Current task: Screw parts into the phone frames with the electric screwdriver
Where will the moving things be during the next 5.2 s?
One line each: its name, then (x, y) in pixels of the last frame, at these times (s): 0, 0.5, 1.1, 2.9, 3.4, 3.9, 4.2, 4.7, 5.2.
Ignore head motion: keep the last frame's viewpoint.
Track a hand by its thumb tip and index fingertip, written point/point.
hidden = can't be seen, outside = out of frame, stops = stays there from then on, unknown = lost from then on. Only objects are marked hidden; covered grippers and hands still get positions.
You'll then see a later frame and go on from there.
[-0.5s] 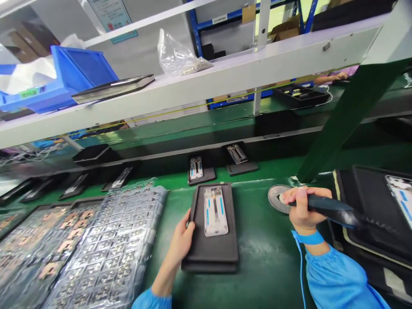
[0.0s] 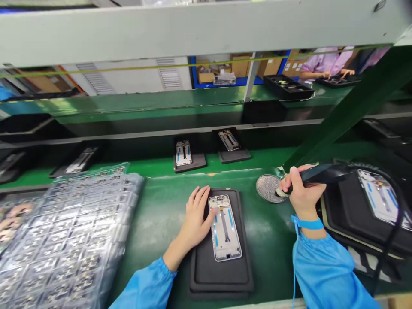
dark electric screwdriver: (315, 174) (312, 176) (308, 180) (246, 194) (262, 198) (279, 203) (298, 201) (301, 200) (303, 199)
black tray with phone frame: (221, 238) (231, 247) (232, 253) (241, 265) (234, 249) stops
small black circuit board: hidden hidden hidden hidden hidden (91, 277) (189, 260) (246, 265) (247, 267)
left hand: (211, 206)/(211, 189) (210, 200)/(218, 195) (212, 204)/(221, 197) (222, 224)/(220, 206) (84, 276)/(83, 282) (108, 257)/(86, 277) (185, 256)/(185, 262) (243, 266)/(247, 266) (241, 265)/(243, 266)
right hand: (288, 167)/(296, 171) (285, 170)/(295, 174) (285, 173)/(296, 178) (217, 201)/(229, 197) unknown

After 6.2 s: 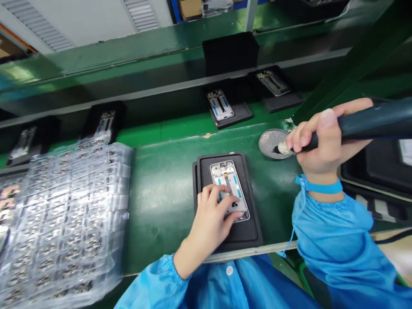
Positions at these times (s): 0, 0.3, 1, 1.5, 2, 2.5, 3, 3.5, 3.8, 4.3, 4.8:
dark electric screwdriver: (357, 126) (341, 119) (335, 120) (324, 124) (284, 165) (278, 169) (294, 168) (362, 130) (360, 124) (342, 120) (341, 122)
black tray with phone frame: (229, 199) (226, 180) (226, 180) (226, 180) (226, 180) (226, 180) (221, 181) (197, 99) (201, 93) stops
black tray with phone frame: (227, 104) (227, 104) (227, 104) (227, 104) (227, 104) (227, 104) (227, 104) (227, 104) (255, 92) (250, 89) (231, 188)
small black circuit board: (243, 215) (241, 191) (240, 191) (240, 191) (240, 191) (240, 191) (240, 191) hidden hidden hidden hidden
left hand: (237, 210)/(239, 201) (236, 188)/(238, 182) (233, 189)/(238, 183) (236, 189)/(234, 178) (239, 191)/(238, 177) (239, 192)/(239, 177) (204, 165)/(204, 157) (187, 93)/(178, 87) (246, 111)/(243, 110) (220, 112)/(220, 113) (206, 199)/(202, 181)
right hand: (318, 113)/(327, 121) (310, 112)/(316, 121) (300, 115)/(311, 123) (291, 118)/(305, 125) (252, 177)/(254, 173) (245, 181)/(249, 177) (260, 173)/(269, 174) (331, 113)/(338, 124) (327, 110)/(333, 122) (307, 111)/(313, 121) (312, 111)/(320, 119)

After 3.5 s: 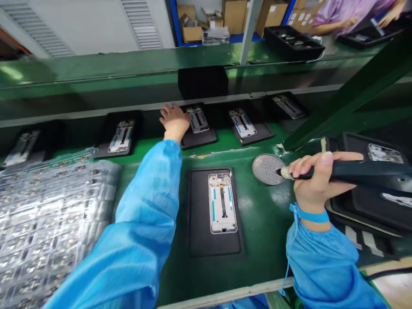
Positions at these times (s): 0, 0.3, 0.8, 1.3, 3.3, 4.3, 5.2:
dark electric screwdriver: (351, 171) (348, 163) (331, 157) (332, 160) (242, 172) (312, 176) (309, 173)
black tray with phone frame: (196, 125) (233, 132) stops
black tray with phone frame: (248, 123) (251, 122) (248, 126) (226, 216) (230, 214) stops
left hand: (186, 113)/(178, 107) (242, 133)/(238, 131) (217, 135)/(217, 135) (199, 226)/(196, 204) unknown
right hand: (322, 153)/(328, 161) (318, 148)/(323, 157) (300, 147)/(304, 153) (305, 148)/(311, 154) (204, 183)/(231, 167) (271, 169)/(282, 168) (274, 166)/(287, 166)

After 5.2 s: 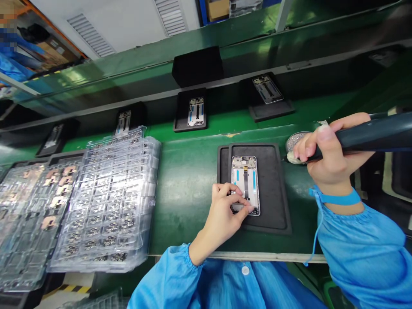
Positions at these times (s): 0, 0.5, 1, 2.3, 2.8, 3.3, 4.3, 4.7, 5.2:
dark electric screwdriver: (360, 137) (395, 121) (379, 117) (323, 162) (319, 171) (348, 154) (389, 128) (392, 119) (385, 120)
black tray with phone frame: (257, 187) (257, 187) (257, 187) (257, 187) (257, 187) (257, 179) (271, 84) stops
black tray with phone frame: (191, 110) (191, 110) (191, 110) (191, 110) (191, 110) (191, 110) (217, 101) (204, 109) (252, 177)
small black circuit board: (252, 209) (252, 189) (252, 189) (252, 189) (252, 189) (252, 189) hidden hidden hidden
left hand: (250, 208)/(250, 209) (249, 203)/(247, 185) (252, 192)/(250, 175) (254, 190)/(257, 173) (252, 186)/(253, 167) (231, 166)/(232, 161) (207, 108)/(199, 104) (177, 115)/(177, 113) (216, 178)/(219, 174)
right hand: (314, 131)/(330, 133) (348, 113)/(363, 120) (341, 108)/(349, 119) (280, 174)/(282, 171) (269, 182)/(276, 176) unknown

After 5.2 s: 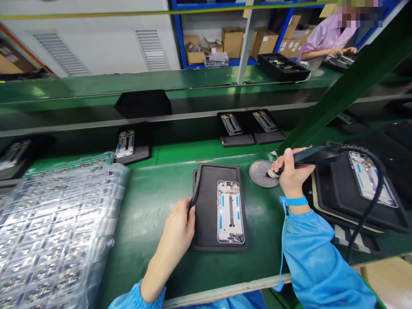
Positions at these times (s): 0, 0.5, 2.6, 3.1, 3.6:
dark electric screwdriver: (308, 157) (301, 158) hidden (314, 180) (307, 185)
black tray with phone frame: (220, 207) (216, 215) (199, 146) stops
black tray with phone frame: (132, 143) (132, 143) (150, 143) (173, 168) (219, 221)
left hand: (191, 207)/(195, 203) (213, 176)/(216, 169) (181, 147)/(173, 140) (173, 191)/(183, 186) (225, 261)/(234, 250)

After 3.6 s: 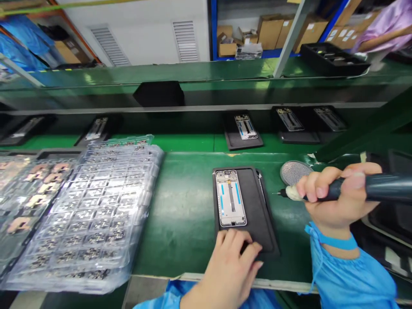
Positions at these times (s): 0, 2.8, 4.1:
dark electric screwdriver: (370, 187) hidden (345, 174)
small black circuit board: hidden (96, 188) (244, 225)
left hand: (246, 249)/(256, 241) (109, 168)/(100, 170) (241, 225)/(240, 223)

